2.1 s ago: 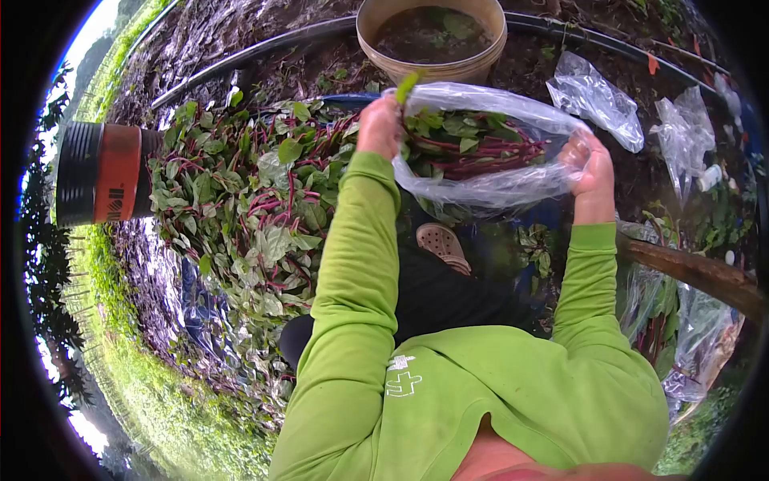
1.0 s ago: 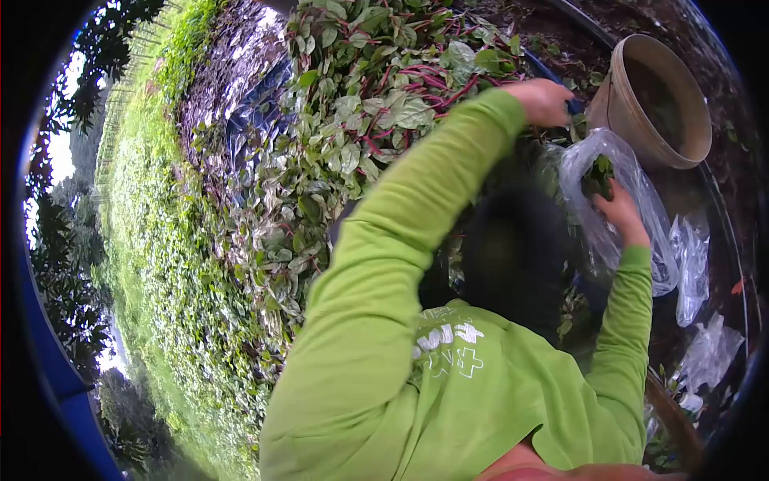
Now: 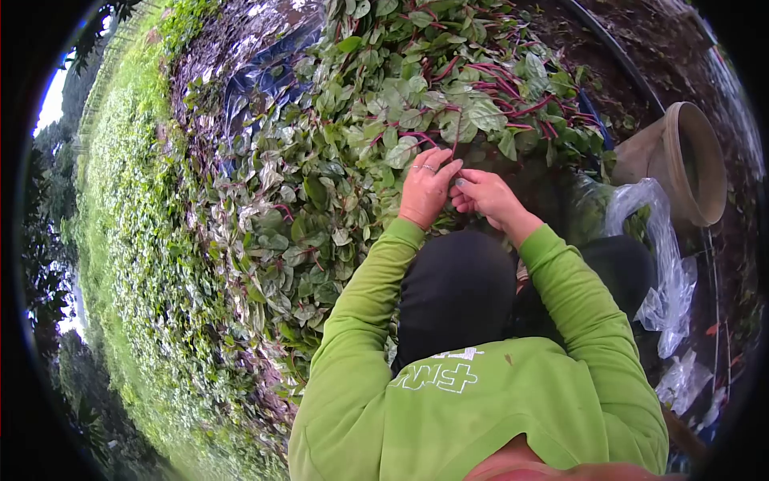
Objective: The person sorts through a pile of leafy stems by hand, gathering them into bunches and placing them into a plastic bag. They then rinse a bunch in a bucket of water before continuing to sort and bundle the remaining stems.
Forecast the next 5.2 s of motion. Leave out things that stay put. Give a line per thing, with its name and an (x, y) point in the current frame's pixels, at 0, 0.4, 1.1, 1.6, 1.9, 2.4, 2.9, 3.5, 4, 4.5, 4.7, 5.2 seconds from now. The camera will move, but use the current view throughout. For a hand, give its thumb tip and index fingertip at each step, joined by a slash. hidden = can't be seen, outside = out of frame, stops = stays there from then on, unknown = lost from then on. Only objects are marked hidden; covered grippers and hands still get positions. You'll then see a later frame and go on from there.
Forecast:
bunch of red leafy stems: (457, 150) (452, 166) (456, 169) (453, 175) (459, 182) (454, 201) (422, 205) (432, 206) (437, 222) (433, 231) (435, 223) (435, 267)
left hand: (449, 178)/(459, 163) (457, 168)/(447, 172) (407, 187)/(410, 186) (451, 173)/(442, 179) (357, 179)/(351, 165) (361, 125)/(360, 121) (394, 152)/(398, 148) (358, 195)/(357, 190) (372, 197)/(369, 204) (383, 216)/(377, 210) (323, 218)/(311, 219) (365, 183)/(356, 163)
right hand: (456, 179)/(446, 177) (451, 184)/(444, 185) (468, 194)/(463, 189) (463, 194)/(461, 187) (469, 203)/(465, 192) (477, 207)/(481, 206) (423, 204)/(424, 178) (429, 210)/(433, 210) (433, 224)/(437, 230) (430, 230)/(433, 227) (436, 221)/(438, 215) (438, 276)/(442, 264)

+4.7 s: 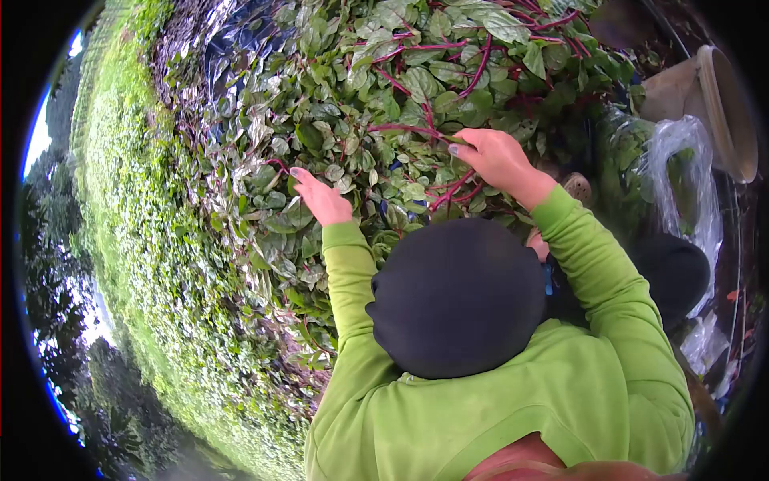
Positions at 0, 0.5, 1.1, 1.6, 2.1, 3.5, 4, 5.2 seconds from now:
bunch of red leafy stems: (452, 156) (462, 208) (473, 227) (471, 225) (468, 218) (478, 235) (478, 220) (503, 236)
left hand: (316, 164)/(303, 167) (359, 112)/(347, 90) (487, 192)/(485, 170) (433, 160)/(438, 151) (448, 199)/(460, 196) (438, 166)/(448, 154) (449, 159)/(456, 147) (491, 168)/(495, 176)
right hand: (454, 152)/(456, 145) (462, 221)/(465, 205) (478, 239)/(473, 227) (486, 236)/(484, 229) (477, 233)/(472, 224) (495, 247)/(495, 239) (499, 225)/(499, 217) (523, 247)/(521, 241)

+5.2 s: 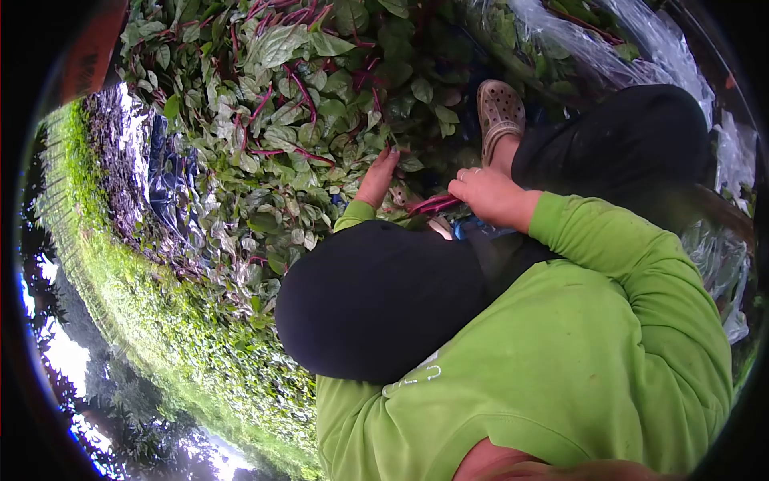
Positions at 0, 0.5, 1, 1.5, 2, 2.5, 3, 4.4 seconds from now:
bunch of red leafy stems: (440, 203) (416, 195) (413, 194) (412, 202) (407, 215) (400, 219) (398, 212) (424, 211)
left hand: (393, 149)/(406, 150) (387, 178)/(387, 203) (408, 169)/(406, 181) (404, 173)/(402, 177) (307, 190)/(294, 187) (329, 167)/(322, 160) (333, 171)/(314, 157) (409, 164)/(399, 142)
right hand: (466, 199)/(461, 194) (433, 184)/(431, 180) (429, 187)/(425, 179) (423, 198)/(420, 189) (428, 207)/(423, 200) (410, 210)/(404, 201) (409, 205)/(406, 197) (434, 206)/(429, 200)

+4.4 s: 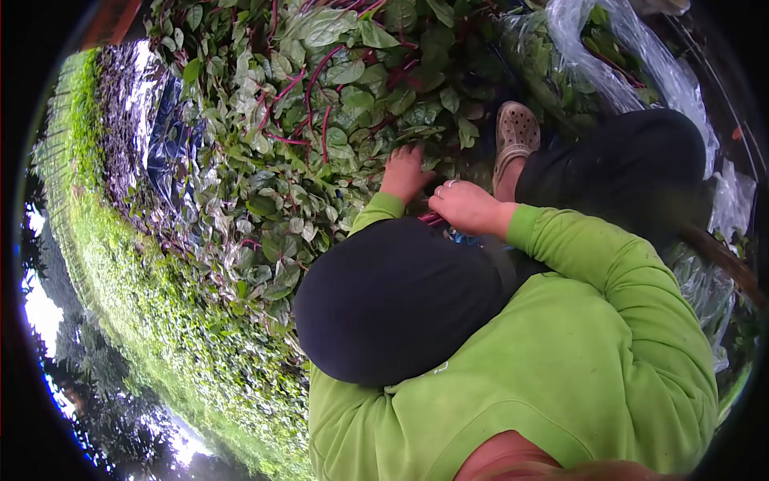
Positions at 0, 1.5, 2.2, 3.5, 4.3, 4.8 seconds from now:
bunch of red leafy stems: (435, 216) (400, 225) (432, 219) (424, 220) (436, 222) (452, 203)
left hand: (424, 169)/(417, 146) (358, 185)/(362, 175) (415, 171)/(421, 162) (344, 174)/(334, 166) (430, 173)/(431, 151) (410, 180)/(417, 169)
right hand: (445, 213)/(441, 207) (408, 209)/(406, 203) (446, 206)/(440, 198) (437, 208)/(432, 204) (453, 215)/(445, 206) (470, 187)/(465, 180)

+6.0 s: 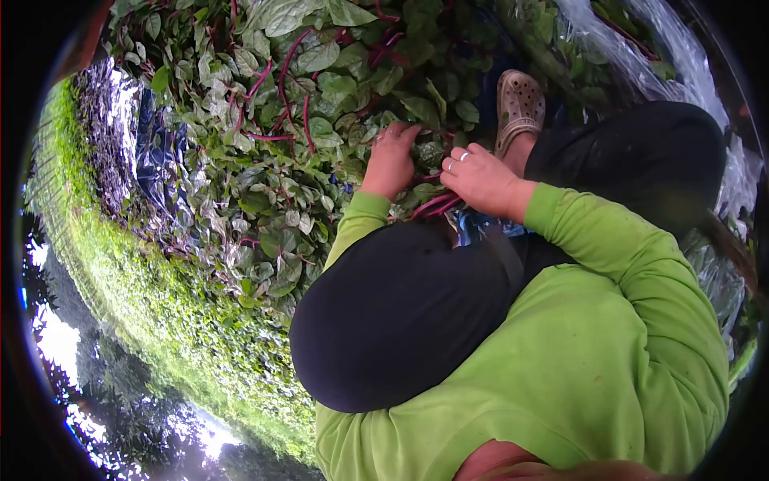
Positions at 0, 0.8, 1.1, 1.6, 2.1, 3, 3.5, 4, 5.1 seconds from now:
left hand: (415, 149)/(416, 135) (424, 174)/(431, 167) (466, 127)/(476, 118) (431, 148)/(421, 138) (445, 167)/(451, 159) (380, 173)/(369, 136) (435, 174)/(434, 165) (423, 153)/(422, 147) (405, 166)/(405, 156)
right hand: (457, 187)/(452, 182) (456, 188)/(450, 177) (462, 197)/(456, 187) (461, 190)/(460, 181) (464, 184)/(456, 174) (452, 189)/(447, 183) (455, 200)/(439, 190) (457, 180)/(450, 172) (449, 180)/(427, 164)

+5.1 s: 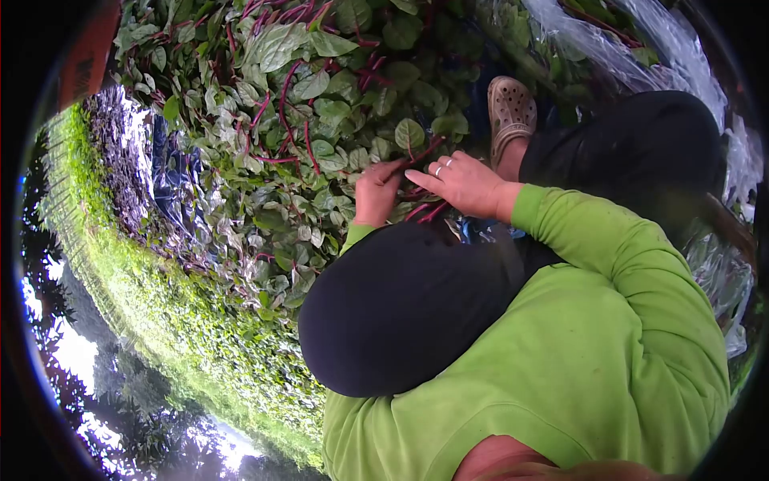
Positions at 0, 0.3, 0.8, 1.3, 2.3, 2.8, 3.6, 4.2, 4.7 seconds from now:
bunch of red leafy stems: (430, 209) (432, 204) (425, 200) (418, 195) (389, 205) (388, 210) (375, 222) (384, 203) (385, 206)
red leafy stem: hidden hidden hidden (284, 97) (284, 97) (284, 97) (284, 97) (295, 79) (357, 142)
left hand: (402, 180)/(402, 170) (421, 212)/(420, 196) (451, 86)/(450, 74) (365, 147)/(375, 124) (319, 171)/(314, 167) (352, 215)/(351, 208) (334, 185)/(330, 186) (287, 103)/(276, 87) (339, 192)/(334, 182)
right hand: (442, 190)/(420, 176) (444, 187)/(435, 176) (451, 185)/(449, 175) (448, 198)/(443, 190) (426, 196)/(421, 188) (408, 191)/(401, 188) (400, 205)/(393, 196) (416, 194)/(403, 191) (399, 187)/(404, 180)

